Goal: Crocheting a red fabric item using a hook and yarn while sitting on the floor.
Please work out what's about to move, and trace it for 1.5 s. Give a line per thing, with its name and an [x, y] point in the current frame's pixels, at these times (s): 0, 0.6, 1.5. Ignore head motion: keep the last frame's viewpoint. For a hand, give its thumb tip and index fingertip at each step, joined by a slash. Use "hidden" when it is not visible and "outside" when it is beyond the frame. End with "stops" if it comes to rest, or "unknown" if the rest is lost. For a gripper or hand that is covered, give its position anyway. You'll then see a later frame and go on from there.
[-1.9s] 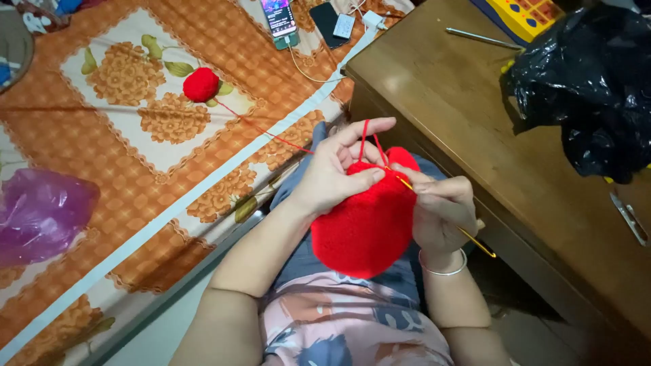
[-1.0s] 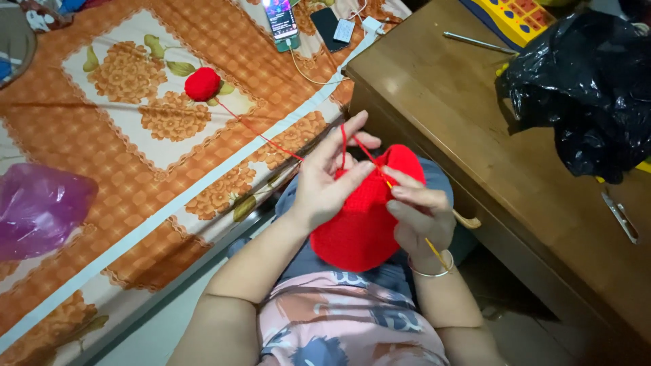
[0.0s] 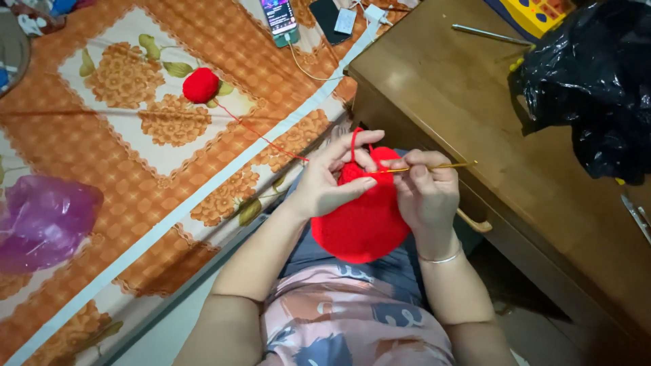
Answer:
red crocheted piece: [362, 213] [362, 202] [459, 86]
gold crochet hook: [425, 168] [433, 157] [565, 117]
left hand: [378, 186]/[378, 137] [370, 151]/[372, 106] [509, 104]/[515, 79]
right hand: [418, 166]/[412, 160] [430, 155]/[421, 149] [549, 101]/[554, 94]

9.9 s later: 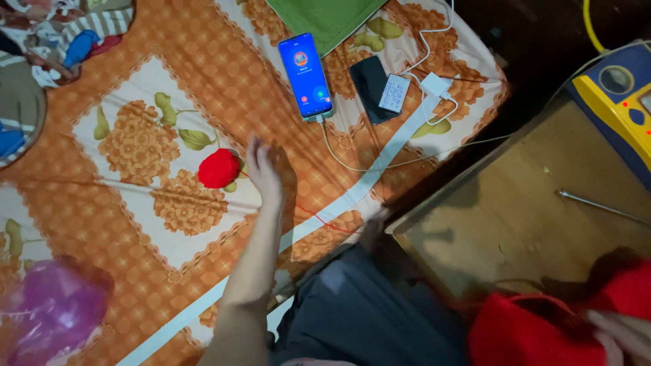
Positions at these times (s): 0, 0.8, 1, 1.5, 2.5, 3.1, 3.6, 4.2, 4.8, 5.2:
red crocheted piece: [554, 327] [552, 341] [564, 354] [553, 344] [556, 350] stops
gold crochet hook: hidden [619, 322] [625, 329] [611, 356] [614, 361] [613, 362] [617, 364] [617, 359] stops
smartphone with light green case and charging cable: [305, 75] [305, 75] [305, 75] [305, 75] [294, 88] [292, 97] [292, 115] stops
left hand: [262, 150]/[256, 137] [312, 221]/[312, 210] [284, 147]/[280, 138] [272, 98]/[289, 92] [275, 87]/[272, 81] [265, 99]/[283, 95] [262, 113]/[293, 111] [291, 118]/[267, 108] [276, 128]/[276, 123] [296, 118]/[257, 109]
right hand: [592, 335]/[595, 319] [575, 299]/[571, 286] [587, 313]/[584, 295] [594, 348]/[587, 330] [583, 356]/[588, 334] [591, 353]/[586, 335] [596, 351]/[590, 334] [584, 354]/[588, 329] [584, 344]/[585, 327] [588, 344]/[582, 326]

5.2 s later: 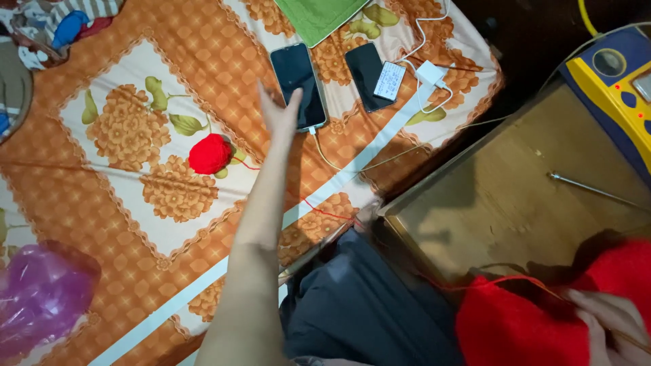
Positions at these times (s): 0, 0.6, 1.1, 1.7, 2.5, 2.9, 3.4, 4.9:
red crocheted piece: [549, 318] [550, 321] [551, 319] [550, 318] [553, 319] [553, 320] [561, 331] outside
gold crochet hook: [602, 324] [603, 327] [604, 324] [603, 324] [608, 323] [611, 324] [623, 336] outside
left hand: [299, 91]/[259, 81] [315, 77]/[291, 35] [318, 82]/[289, 31] [313, 73]/[286, 37] [284, 100]/[281, 86] [297, 107]/[288, 93] [276, 151]/[269, 142] [508, 297]/[518, 296]
right hand: [579, 313]/[575, 295] [580, 320]/[580, 302] [577, 320]/[576, 297] [582, 314]/[578, 300] [585, 319]/[586, 298] [582, 330]/[582, 298] [583, 324]/[586, 304] outside/[571, 353]

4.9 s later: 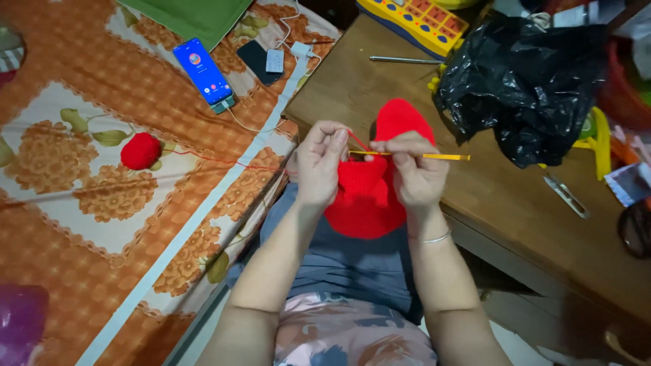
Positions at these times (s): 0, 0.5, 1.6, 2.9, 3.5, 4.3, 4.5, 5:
red crocheted piece: [368, 188] [369, 249] [373, 249] [362, 217] [356, 218] [329, 236] [329, 237] [328, 242]
gold crochet hook: [410, 156] [412, 221] [407, 207] [383, 169] [381, 173] [392, 168] [392, 173] [394, 176]
left hand: [342, 132]/[349, 131] [369, 193]/[376, 190] [349, 193]/[353, 195] [319, 161]/[347, 169] [333, 175]/[351, 151] [345, 198]/[344, 150] [345, 202]/[339, 148] [349, 208]/[348, 153]
right hand: [392, 152]/[386, 147] [400, 223]/[395, 216] [395, 208]/[394, 207] [368, 181]/[367, 179] [371, 183]/[368, 179] [390, 169]/[385, 168] [387, 173]/[384, 174] [377, 179]/[383, 174]

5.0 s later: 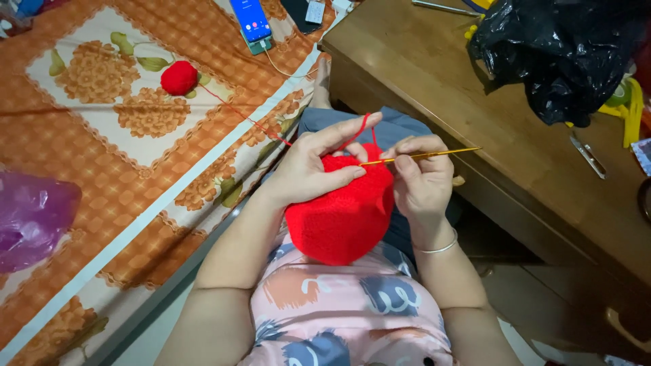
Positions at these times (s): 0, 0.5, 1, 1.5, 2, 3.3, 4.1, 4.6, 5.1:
red crocheted piece: [342, 210] [340, 210] [342, 209] [352, 203] [347, 207] [343, 211] [349, 213] [365, 192] [361, 200]
gold crochet hook: [419, 156] [438, 159] [446, 163] [429, 196] [430, 185] [419, 208] [431, 180] [420, 161] [428, 159]
left hand: [369, 175]/[378, 115] [367, 175]/[380, 114] [368, 176]/[380, 108] [368, 165]/[370, 106] [369, 165]/[369, 105] [368, 165]/[369, 104] [376, 164]/[379, 119] [371, 161]/[379, 157] [371, 150]/[365, 117]
right hand: [401, 155]/[407, 153] [410, 159]/[415, 154] [422, 160]/[423, 156] [389, 170]/[389, 172] [389, 166]/[388, 162] [388, 197]/[395, 183] [411, 175]/[410, 171] [405, 149]/[404, 139] [411, 154]/[414, 144]

